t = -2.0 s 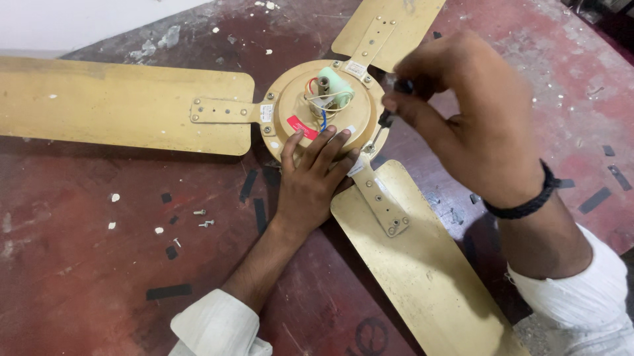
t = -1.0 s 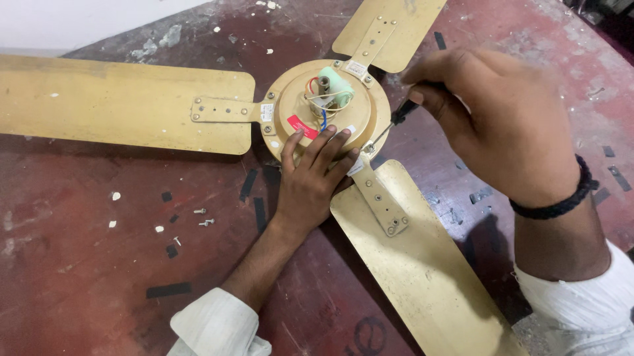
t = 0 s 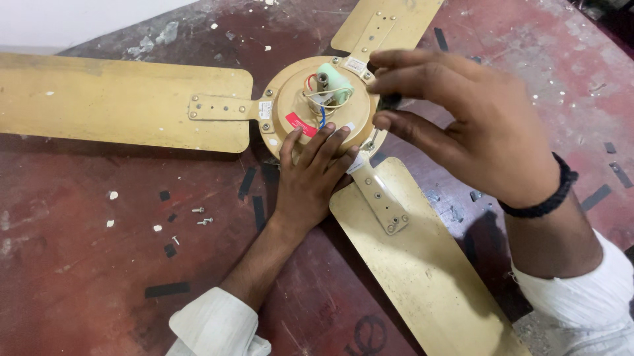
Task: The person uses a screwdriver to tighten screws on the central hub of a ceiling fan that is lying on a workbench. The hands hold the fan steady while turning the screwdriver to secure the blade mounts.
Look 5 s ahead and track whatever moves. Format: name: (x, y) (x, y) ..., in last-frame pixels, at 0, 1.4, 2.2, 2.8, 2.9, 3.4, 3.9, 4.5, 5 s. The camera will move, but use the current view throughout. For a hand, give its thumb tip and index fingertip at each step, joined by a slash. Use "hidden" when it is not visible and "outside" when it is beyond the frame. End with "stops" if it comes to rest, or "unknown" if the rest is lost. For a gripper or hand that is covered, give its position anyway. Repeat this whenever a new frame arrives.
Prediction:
black-handled screwdriver: (387, 106) (395, 116) (401, 117) (410, 108) (402, 110) (393, 119) (413, 117) (390, 118) (401, 109)
right hand: (384, 122)/(386, 90) (383, 112)/(406, 82) (391, 99)/(396, 76) (387, 118)/(423, 91) (368, 111)/(418, 98) (417, 118)/(390, 82) (391, 121)/(449, 119) (427, 120)/(387, 87) (404, 94)/(416, 66)

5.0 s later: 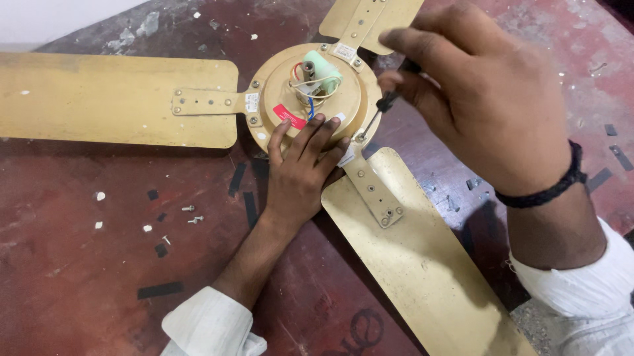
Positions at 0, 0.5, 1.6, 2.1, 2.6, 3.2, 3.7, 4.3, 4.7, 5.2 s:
black-handled screwdriver: (388, 99) (400, 109) (404, 106) hidden hidden (392, 115) (414, 94) (410, 103) (400, 115) (401, 118)
right hand: (391, 83)/(403, 52) (394, 121)/(420, 96) (384, 98)/(437, 96) (353, 101)/(360, 57) (357, 146)/(357, 112) (373, 137)/(403, 79) (397, 103)/(455, 39) (389, 121)/(446, 55) (382, 132)/(425, 84) (381, 131)/(418, 83)

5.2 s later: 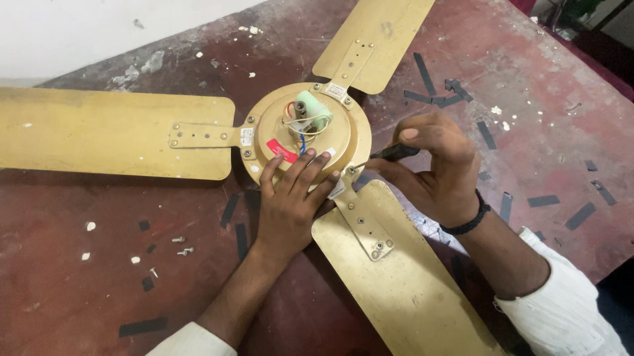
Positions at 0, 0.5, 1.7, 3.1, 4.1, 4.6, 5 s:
black-handled screwdriver: (385, 154) (390, 141) (382, 147) (402, 153) (386, 128) (366, 122) (364, 135)
left hand: (336, 200)/(336, 174) (327, 193)/(336, 172) (334, 196)/(337, 173) (324, 190)/(336, 173) (338, 195)/(337, 172) stops
right hand: (368, 165)/(398, 125) (380, 153)/(409, 109) (364, 157)/(404, 118) (387, 156)/(436, 116) (394, 99)/(404, 87) (375, 69)/(375, 135) (367, 71)/(357, 59)

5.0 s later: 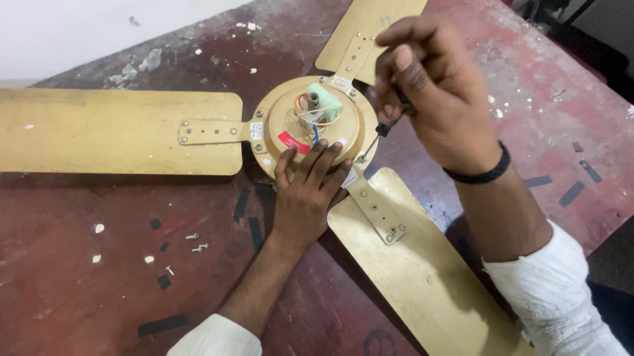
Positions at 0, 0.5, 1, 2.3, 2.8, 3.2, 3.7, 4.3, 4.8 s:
black-handled screwdriver: (390, 120) (404, 126) (386, 117) (387, 131) (384, 130) (390, 125) (399, 130) (390, 133) (402, 132)
right hand: (396, 57)/(383, 47) (395, 104)/(414, 74) (365, 118)/(391, 103) (401, 128)/(394, 109) (388, 137)/(387, 112) (412, 125)/(405, 105) (389, 132)/(409, 112) (392, 122)/(394, 104) (401, 128)/(409, 95)

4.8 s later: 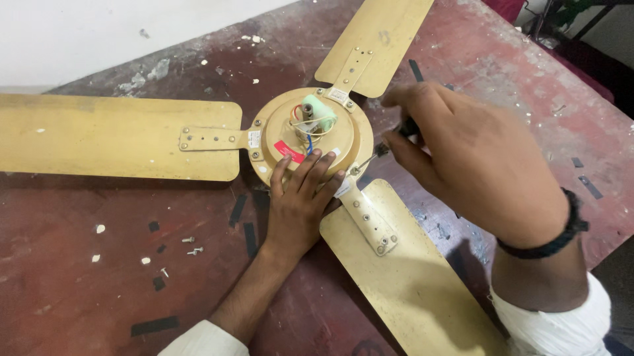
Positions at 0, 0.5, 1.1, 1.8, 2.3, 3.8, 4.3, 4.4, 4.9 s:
black-handled screwdriver: (389, 143) (371, 148) (385, 150) (377, 145) (394, 145) (381, 151) (383, 143) (380, 148) (384, 143)
right hand: (388, 140)/(396, 108) (384, 152)/(365, 119) (414, 153)/(395, 140) (400, 155)/(382, 134) (378, 135)/(436, 139) (390, 157)/(374, 133) (375, 127)/(398, 119) (389, 150)/(390, 137) (392, 136)/(377, 112)

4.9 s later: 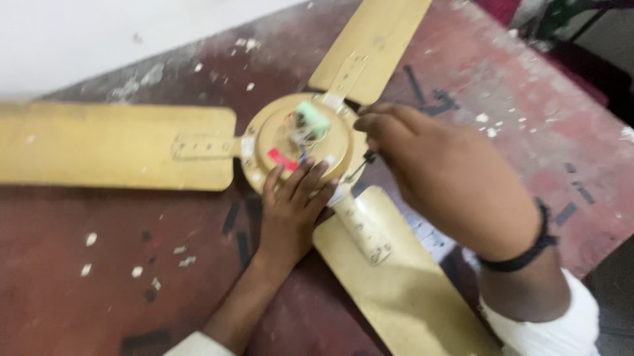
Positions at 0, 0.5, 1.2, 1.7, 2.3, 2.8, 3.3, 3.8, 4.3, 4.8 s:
black-handled screwdriver: (371, 155) (381, 159) (389, 141) (365, 155) (363, 160) (365, 154) (367, 164) (373, 161) (393, 142) (399, 151)
right hand: (380, 148)/(365, 124) (402, 162)/(387, 144) (373, 155)/(376, 116) (366, 168)/(357, 141) (377, 169)/(374, 142) (375, 151)/(380, 130) (386, 167)/(384, 144) (390, 169)/(390, 151) (377, 151)/(397, 135) (380, 156)/(396, 142)

